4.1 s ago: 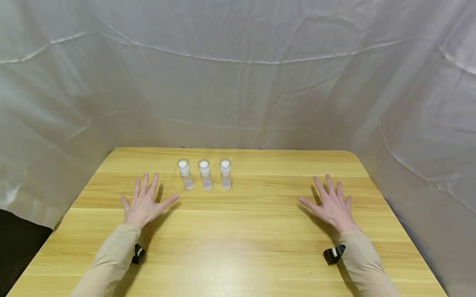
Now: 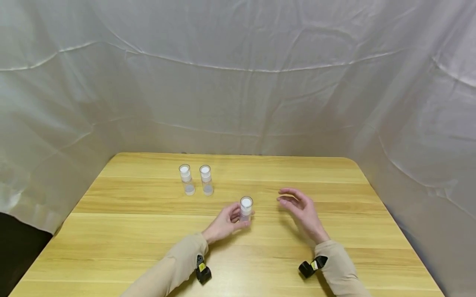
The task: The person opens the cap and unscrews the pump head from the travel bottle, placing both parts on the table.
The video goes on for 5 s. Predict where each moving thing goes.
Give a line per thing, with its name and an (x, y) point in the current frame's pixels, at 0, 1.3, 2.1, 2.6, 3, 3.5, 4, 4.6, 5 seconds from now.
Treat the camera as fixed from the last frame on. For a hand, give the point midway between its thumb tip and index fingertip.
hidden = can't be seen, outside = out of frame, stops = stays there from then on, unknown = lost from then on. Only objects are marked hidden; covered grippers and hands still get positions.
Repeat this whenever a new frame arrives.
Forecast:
clear plastic cap: (246, 203) (248, 206) (247, 207) (248, 207) (248, 207) (248, 207) (266, 190) (292, 184) (296, 187)
right hand: (282, 197) (257, 206) (251, 209) (247, 209) (247, 210) (248, 209) (264, 194) (290, 186) (295, 187)

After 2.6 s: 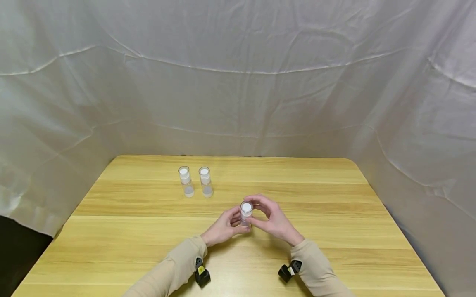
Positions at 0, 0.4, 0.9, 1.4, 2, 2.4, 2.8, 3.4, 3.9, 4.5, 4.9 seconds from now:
clear plastic cap: (246, 208) (246, 208) (247, 208) (264, 191) (290, 185) (295, 187) (298, 188) (300, 191) stops
right hand: (246, 210) (246, 211) (247, 210) (263, 195) (289, 187) (294, 187) (297, 188) (300, 190) (301, 189) (296, 198) (271, 204)

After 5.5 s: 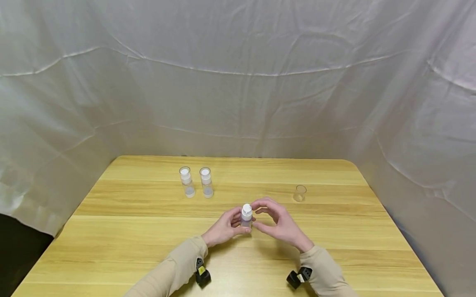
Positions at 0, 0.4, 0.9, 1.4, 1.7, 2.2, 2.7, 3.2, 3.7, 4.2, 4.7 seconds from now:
right hand: (253, 217) (248, 214) (246, 212) stops

